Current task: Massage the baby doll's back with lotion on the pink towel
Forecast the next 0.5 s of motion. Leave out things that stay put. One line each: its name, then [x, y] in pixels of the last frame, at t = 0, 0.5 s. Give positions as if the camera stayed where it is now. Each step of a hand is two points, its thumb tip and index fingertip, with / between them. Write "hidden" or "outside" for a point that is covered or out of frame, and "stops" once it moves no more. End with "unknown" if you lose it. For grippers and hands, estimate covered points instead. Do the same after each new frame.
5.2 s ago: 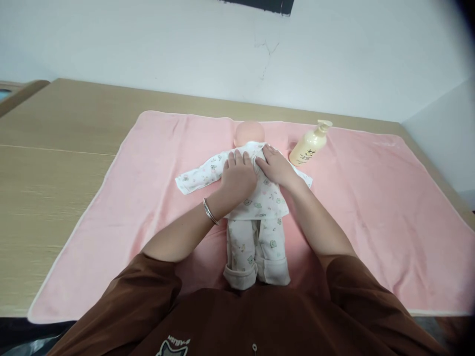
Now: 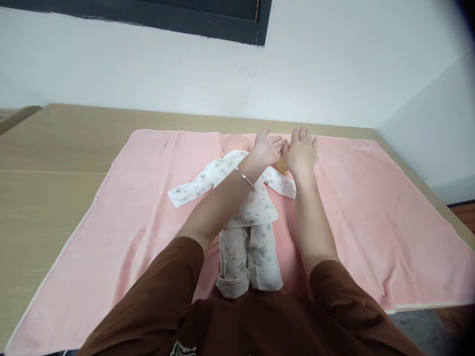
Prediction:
left hand: [274, 128]/[281, 135] [248, 145]/[262, 144]
right hand: [288, 143]/[296, 128] [278, 141]/[283, 125]

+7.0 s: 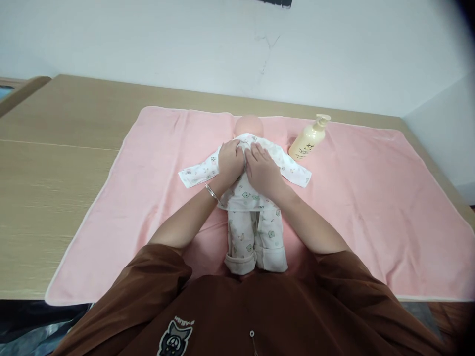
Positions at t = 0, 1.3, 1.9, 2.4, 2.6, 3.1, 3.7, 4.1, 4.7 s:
left hand: [237, 148]/[244, 144] [249, 156]/[245, 143] [248, 155]/[245, 145] [249, 157]/[248, 149] [244, 150]/[243, 146] [250, 155]/[244, 143] [253, 159]/[251, 146] [248, 154]/[248, 145] [251, 157]/[246, 145]
right hand: [250, 161]/[247, 147] [256, 150]/[262, 139] [257, 155]/[258, 144] [256, 155]/[260, 141] [254, 160]/[257, 147] [254, 154]/[260, 141] [259, 153]/[259, 143] [256, 158]/[257, 146] [259, 154]/[257, 145]

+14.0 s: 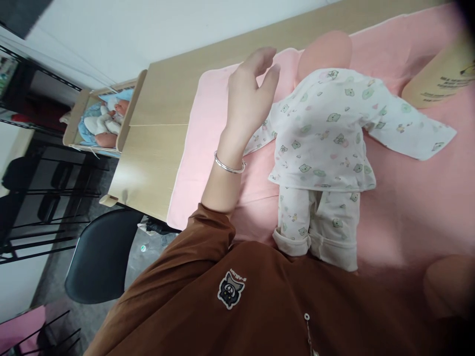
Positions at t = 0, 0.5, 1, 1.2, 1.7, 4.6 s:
left hand: [267, 76]/[281, 56] [293, 62]/[306, 60] outside outside outside unknown

